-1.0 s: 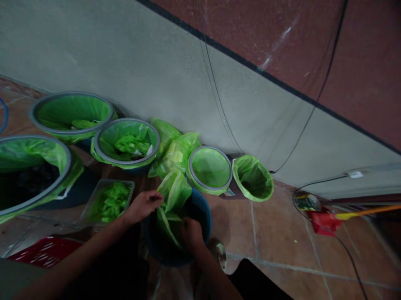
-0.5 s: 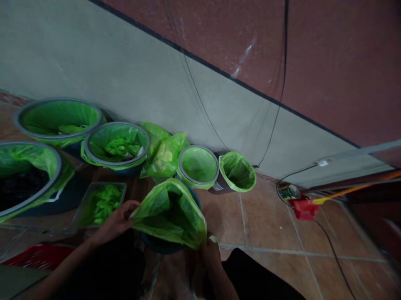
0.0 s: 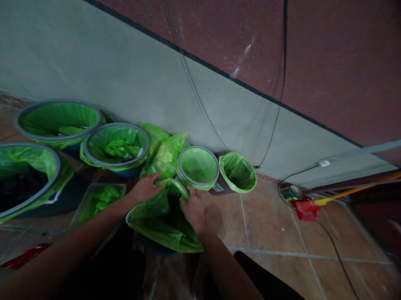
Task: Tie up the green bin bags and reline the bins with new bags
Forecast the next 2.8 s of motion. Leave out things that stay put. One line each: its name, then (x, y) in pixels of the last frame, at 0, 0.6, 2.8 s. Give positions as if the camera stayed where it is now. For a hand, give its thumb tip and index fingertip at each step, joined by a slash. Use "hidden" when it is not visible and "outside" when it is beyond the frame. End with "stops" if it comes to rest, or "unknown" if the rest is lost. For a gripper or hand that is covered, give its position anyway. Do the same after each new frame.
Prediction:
left hand: (163, 188)/(162, 181) (168, 191)/(165, 196) (162, 190)/(161, 190)
right hand: (184, 199)/(188, 190) (195, 195)/(194, 193) (197, 198)/(194, 197)

